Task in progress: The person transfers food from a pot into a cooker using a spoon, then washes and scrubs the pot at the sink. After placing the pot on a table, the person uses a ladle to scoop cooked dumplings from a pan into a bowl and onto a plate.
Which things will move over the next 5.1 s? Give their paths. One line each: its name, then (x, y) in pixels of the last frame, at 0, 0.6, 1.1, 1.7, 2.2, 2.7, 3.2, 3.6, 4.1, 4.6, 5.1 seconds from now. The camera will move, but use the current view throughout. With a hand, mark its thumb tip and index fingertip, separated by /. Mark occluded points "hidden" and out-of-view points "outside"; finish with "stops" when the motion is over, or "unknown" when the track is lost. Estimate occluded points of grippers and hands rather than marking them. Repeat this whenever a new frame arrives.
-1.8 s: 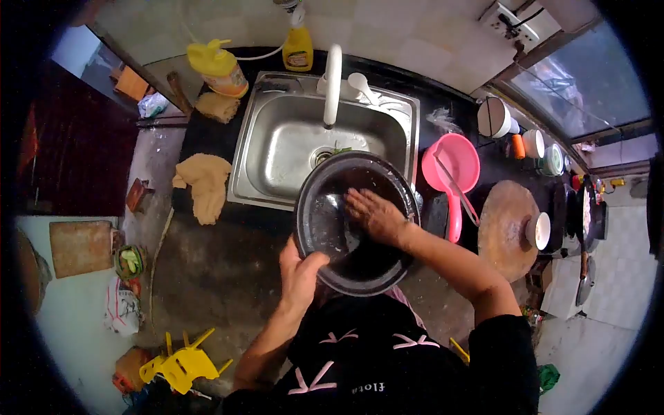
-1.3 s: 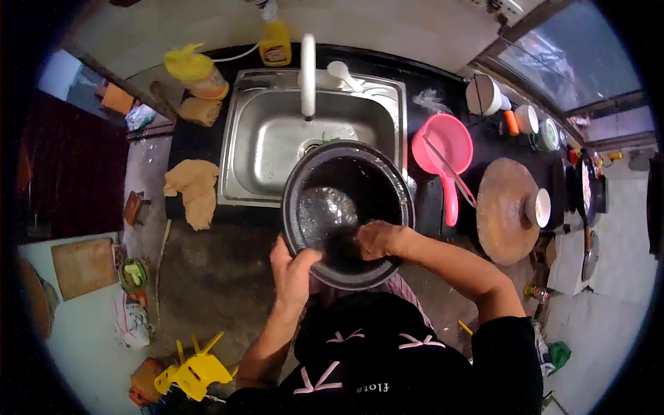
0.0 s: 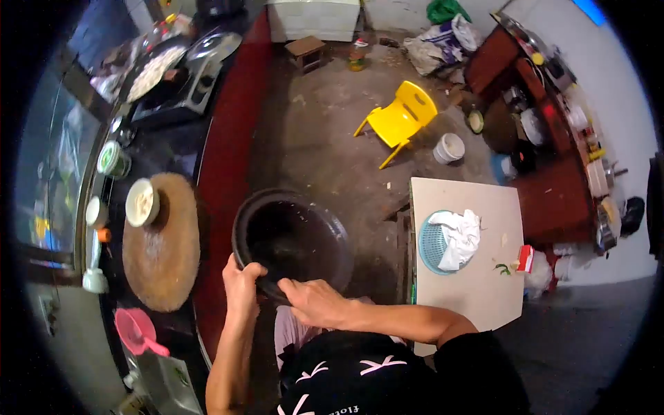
black inner cooker pot: (293, 245) (406, 120) (477, 106) (497, 117) (481, 96) (472, 83) (472, 106) (476, 116) (481, 112) (487, 118) (493, 111)
left hand: (260, 268)/(255, 254) (385, 113)/(382, 109) (467, 97)/(463, 96) (492, 108)/(490, 109) (476, 86)/(473, 88) (468, 76)/(465, 75) (474, 100)/(470, 97) (481, 113)/(478, 109) (487, 123)/(489, 118) (490, 113)/(490, 110) (494, 92)/(493, 97)
right hand: (295, 303)/(289, 290) (383, 156)/(388, 140) (454, 122)/(462, 116) (478, 121)/(485, 119) (468, 92)/(474, 92) (456, 76)/(460, 78) (462, 98)/(463, 100) (464, 112)/(465, 113) (468, 115)/(466, 116) (478, 107)/(479, 109) (488, 129)/(487, 136)

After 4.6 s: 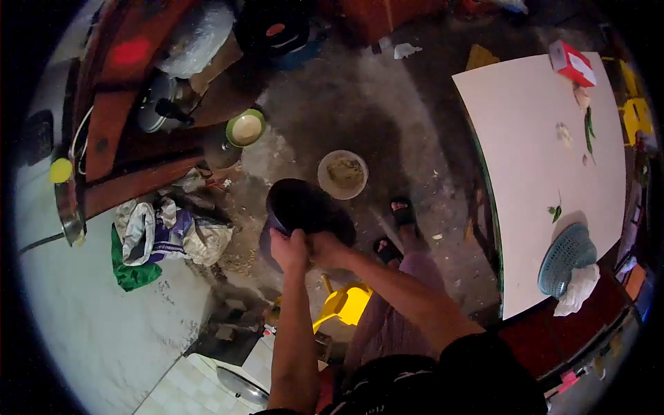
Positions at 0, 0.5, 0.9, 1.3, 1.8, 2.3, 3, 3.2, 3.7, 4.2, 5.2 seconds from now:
black inner cooker pot: (306, 218) (367, 330) (442, 391) outside (557, 407) hidden hidden hidden (604, 357) (595, 349) (598, 352)
left hand: (298, 230)/(283, 228) (328, 358)/(319, 330) (390, 414)/(399, 394) outside (558, 410)/(563, 404) unknown
right hand: (305, 258)/(301, 247) (431, 315)/(436, 297) (480, 369)/(479, 355) outside/(519, 413) (552, 405)/(550, 400) (591, 382)/(590, 378) (599, 368)/(600, 363) (598, 363)/(598, 358) (590, 361)/(589, 358) (583, 355)/(578, 355) (603, 353)/(602, 353)

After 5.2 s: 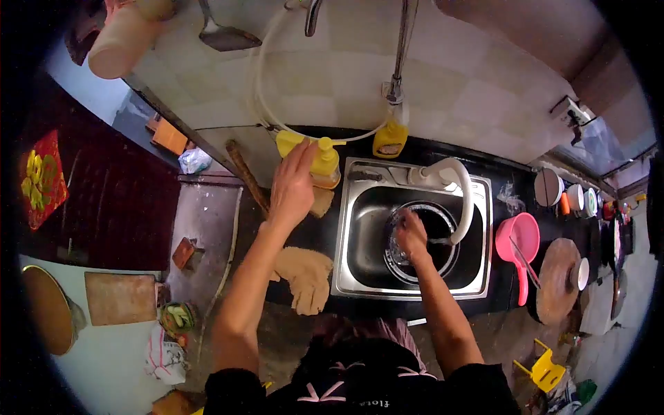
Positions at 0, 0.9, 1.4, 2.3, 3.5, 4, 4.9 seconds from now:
small brown scrubbing cloth: (320, 201) (308, 197) (353, 222) (423, 228) (398, 263) (405, 243) (418, 267)
left hand: (305, 170)/(312, 144) (292, 195)/(290, 179) (355, 241)/(358, 225) (390, 241)/(399, 229) (392, 239)/(403, 220) (394, 235)/(399, 216) (398, 230)/(391, 213)
right hand: (404, 224)/(402, 213) (391, 218)/(389, 206) (422, 232)/(416, 226) (413, 238)/(415, 233) (394, 253)/(394, 248) (412, 239)/(414, 229) (420, 255)/(420, 246)

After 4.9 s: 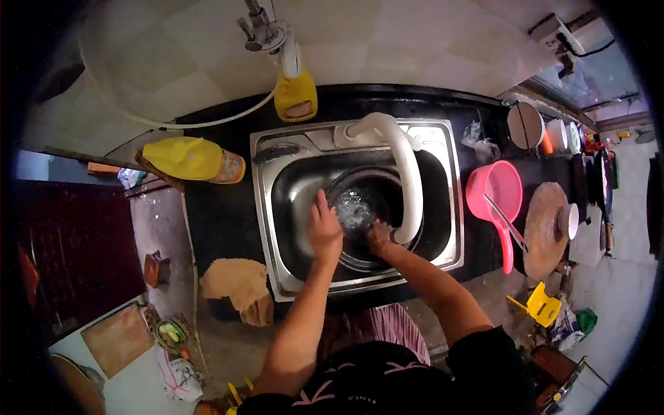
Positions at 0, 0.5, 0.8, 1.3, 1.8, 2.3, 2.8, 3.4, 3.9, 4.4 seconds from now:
small brown scrubbing cloth: (378, 234) (412, 227) (358, 213) (381, 246) (386, 192) (428, 248) (440, 241) (400, 203) (420, 216) (410, 248)
left hand: (334, 211)/(320, 192) (334, 214)/(324, 190) (332, 219)/(321, 190) (328, 215)/(321, 191) (329, 218)/(321, 204) (411, 252)/(404, 230) (368, 224)/(360, 203) (347, 250)/(341, 230) (347, 242)/(347, 233) (396, 243)/(402, 232)
right hand: (375, 224)/(374, 214) (406, 211)/(410, 209) (357, 210)/(360, 195) (367, 242)/(367, 232) (372, 193)/(378, 176) (431, 246)/(434, 233) (444, 246)/(450, 226) (401, 195)/(395, 181) (427, 224)/(426, 201) (412, 215)/(428, 198)

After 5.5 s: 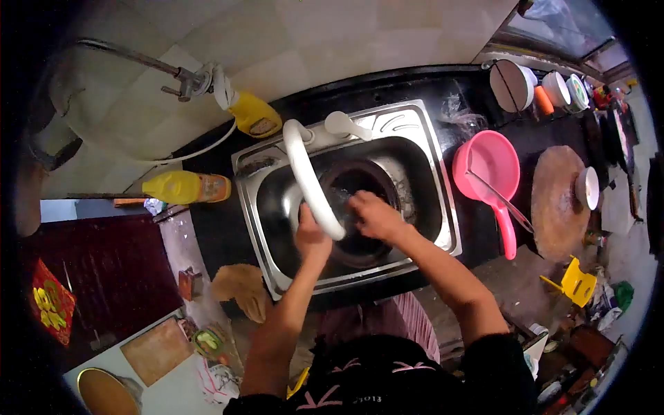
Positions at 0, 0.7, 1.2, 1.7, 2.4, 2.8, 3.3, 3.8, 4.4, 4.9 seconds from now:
black inner cooker pot: (358, 214) (359, 209) (357, 207) (356, 207) (352, 210) (344, 211) (321, 221) (359, 223) (347, 227) (311, 265)
small brown scrubbing cloth: (358, 216) (369, 182) (354, 178) (338, 175) (375, 196) (394, 206) (375, 210) (400, 241) (395, 253) (374, 172)
left hand: (325, 216)/(312, 204) (326, 196)/(317, 180) (324, 200)/(319, 175) (321, 196)/(315, 177) (328, 212)/(316, 194) (326, 219)/(313, 203) (357, 251)/(354, 238) (338, 218)/(327, 217) (353, 255)/(343, 246) (323, 277)/(305, 264)
right hand: (359, 223)/(350, 203) (368, 170)/(373, 163) (346, 241)/(331, 233) (340, 185)/(336, 174) (328, 234)/(326, 217) (393, 217)/(394, 200) (376, 219)/(381, 202) (406, 232)/(411, 223) (401, 246)/(403, 231) (380, 190)/(382, 159)

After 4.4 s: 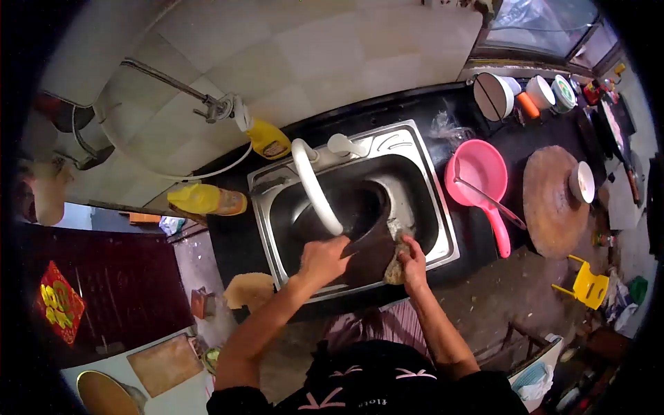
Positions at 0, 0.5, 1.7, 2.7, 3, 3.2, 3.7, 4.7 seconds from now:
black inner cooker pot: (348, 230) (316, 261) (377, 258) (368, 239) (350, 242) (336, 225) (438, 302) (519, 399)
small brown scrubbing cloth: (396, 259) (371, 184) (391, 184) hidden hidden hidden hidden hidden
left hand: (354, 255)/(344, 247) (326, 271)/(311, 261) (355, 264)/(339, 263) (267, 239)/(298, 222) (257, 234)/(283, 214) (264, 224)/(286, 206) (313, 280)/(318, 229) (544, 377)/(535, 372)
right hand: (401, 253)/(402, 239) (376, 197)/(375, 170) (413, 231)/(397, 234) (451, 127)/(414, 167) (389, 162)/(380, 171) (398, 169)/(372, 168) (573, 330)/(528, 274) outside/(522, 402)

